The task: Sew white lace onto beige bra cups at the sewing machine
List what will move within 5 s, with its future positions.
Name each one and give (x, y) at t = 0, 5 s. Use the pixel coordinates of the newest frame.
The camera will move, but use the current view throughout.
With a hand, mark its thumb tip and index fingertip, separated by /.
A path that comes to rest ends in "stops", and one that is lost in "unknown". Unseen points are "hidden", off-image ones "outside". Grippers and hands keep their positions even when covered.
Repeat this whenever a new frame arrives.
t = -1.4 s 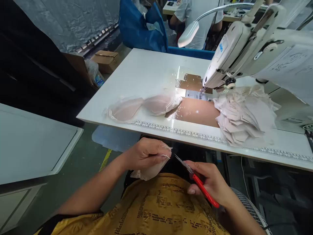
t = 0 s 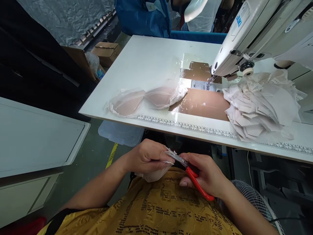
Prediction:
red and yellow handled scissors: (191, 174) (196, 167)
left hand: (167, 166)/(179, 165) (141, 93)/(137, 84)
right hand: (179, 184)/(177, 163) (190, 170)/(187, 163)

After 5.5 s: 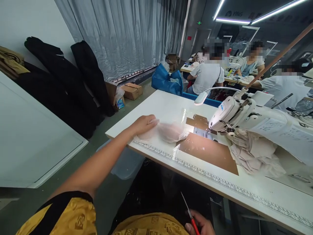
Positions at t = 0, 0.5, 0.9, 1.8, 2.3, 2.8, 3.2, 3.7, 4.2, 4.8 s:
red and yellow handled scissors: (194, 221) (193, 221) (200, 221) (170, 195) (170, 194) (171, 192) (173, 191) (184, 206) (186, 209) (177, 208)
beige bra cup with lace: (146, 134) (166, 92) (159, 177) (146, 196) (146, 196) (146, 195) (136, 194) (157, 171) (141, 199) (143, 204)
beige bra cup with lace: (172, 132) (177, 98) (169, 143) (162, 152) (162, 152) (162, 152) (162, 152) (169, 159) hidden hidden
left hand: (159, 122)/(155, 124) (174, 74)/(178, 77) (175, 154)/(176, 161) (153, 176)/(156, 181) (152, 177)/(155, 183) (152, 177)/(155, 185) (146, 198)/(153, 198) (160, 168)/(165, 169) (153, 190)/(161, 192) (156, 194)/(163, 197)

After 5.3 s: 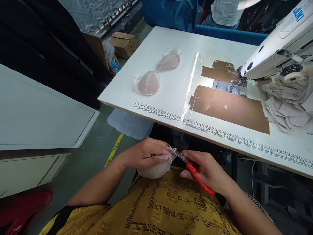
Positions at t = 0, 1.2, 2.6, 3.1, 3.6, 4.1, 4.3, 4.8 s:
red and yellow handled scissors: (191, 168) hidden hidden (205, 161) (187, 156) (175, 154) (171, 152) (169, 153)
beige bra cup with lace: (148, 84) (148, 84) (158, 105) (158, 143) (152, 147) (146, 151) (145, 151) (146, 154)
beige bra cup with lace: (168, 62) (168, 62) (166, 73) (167, 104) (164, 110) (162, 113) stops

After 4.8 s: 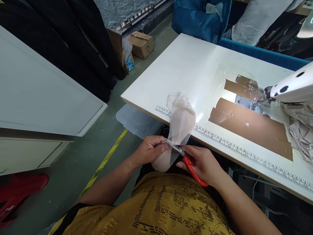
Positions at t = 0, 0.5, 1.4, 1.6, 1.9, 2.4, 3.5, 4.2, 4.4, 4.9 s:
red and yellow handled scissors: (187, 162) (192, 160) (224, 189) (222, 192) (228, 181) (234, 197) (224, 185) (223, 174) (221, 173) (224, 191)
beige bra cup with lace: (163, 159) (161, 157) (181, 190) (192, 192) (208, 195) (187, 177) (190, 174) (196, 180) (197, 179) (188, 174)
beige bra cup with lace: (182, 121) (182, 119) (191, 152) hidden hidden hidden hidden hidden hidden hidden
left hand: (169, 146)/(172, 148) (169, 148)/(173, 150) (187, 184)/(196, 186) unknown
right hand: (177, 165)/(177, 153) (181, 160)/(181, 152) (213, 179)/(202, 165) (207, 183)/(202, 165) (213, 170)/(211, 156) (222, 200)/(214, 177) (212, 190)/(208, 173) (205, 169)/(217, 154) (204, 169)/(214, 150) (212, 196)/(206, 170)

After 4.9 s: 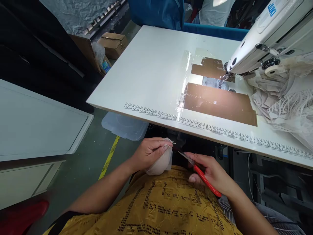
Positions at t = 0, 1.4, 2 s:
red and yellow handled scissors: (198, 170) (189, 165) (189, 165)
left hand: (167, 148)/(175, 146) (170, 156)/(177, 158) (169, 160)/(178, 161)
right hand: (187, 176)/(182, 155) (179, 173)/(175, 155) (179, 177)/(175, 161)

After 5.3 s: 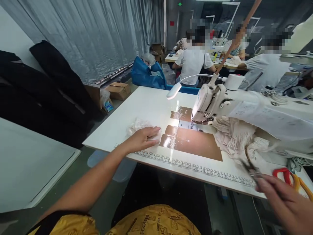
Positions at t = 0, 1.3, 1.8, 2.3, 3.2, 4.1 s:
beige bra cup with lace: (142, 133) (152, 135) (206, 156) (212, 171) (186, 174) (178, 155)
left hand: (159, 142)/(161, 130) (136, 127)/(142, 125) (165, 175)/(176, 145) (194, 162)/(192, 164) (187, 173)/(187, 172) (178, 138)/(179, 136)

